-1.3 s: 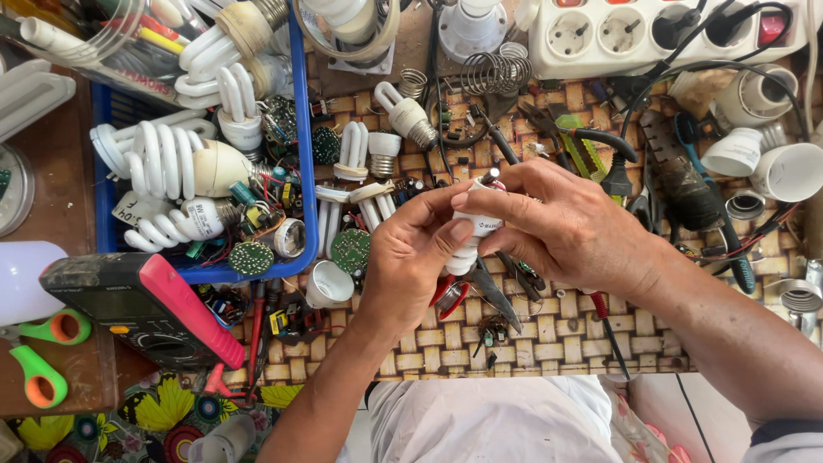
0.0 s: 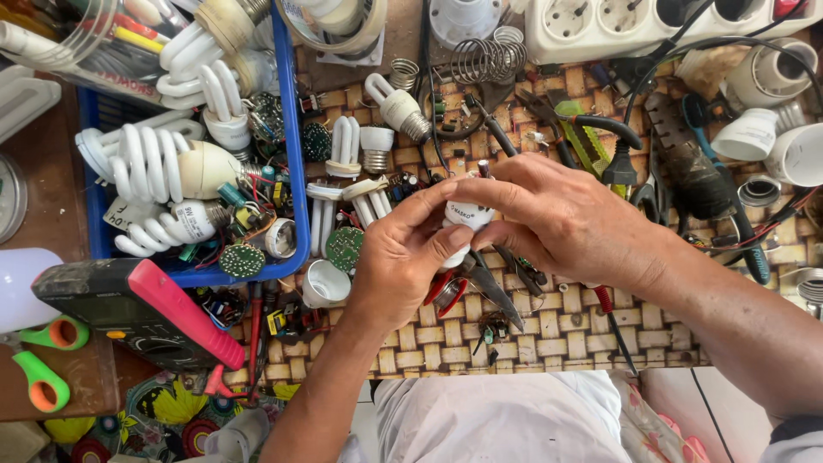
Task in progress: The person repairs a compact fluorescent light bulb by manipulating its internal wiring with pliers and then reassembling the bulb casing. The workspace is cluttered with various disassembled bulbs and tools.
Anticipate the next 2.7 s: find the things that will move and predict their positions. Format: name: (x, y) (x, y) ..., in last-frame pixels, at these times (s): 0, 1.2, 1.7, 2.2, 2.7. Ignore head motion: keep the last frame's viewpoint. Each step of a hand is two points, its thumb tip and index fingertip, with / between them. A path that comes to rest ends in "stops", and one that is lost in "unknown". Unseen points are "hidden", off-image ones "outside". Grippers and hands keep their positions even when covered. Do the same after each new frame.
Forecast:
left hand: (468, 234)/(461, 183) (471, 225)/(460, 174) (475, 227)/(464, 182) (470, 228)/(466, 168) (477, 229)/(470, 167)
right hand: (484, 236)/(454, 182) (477, 230)/(447, 191) (480, 232)/(452, 198) (476, 245)/(458, 188) (482, 226)/(463, 192)

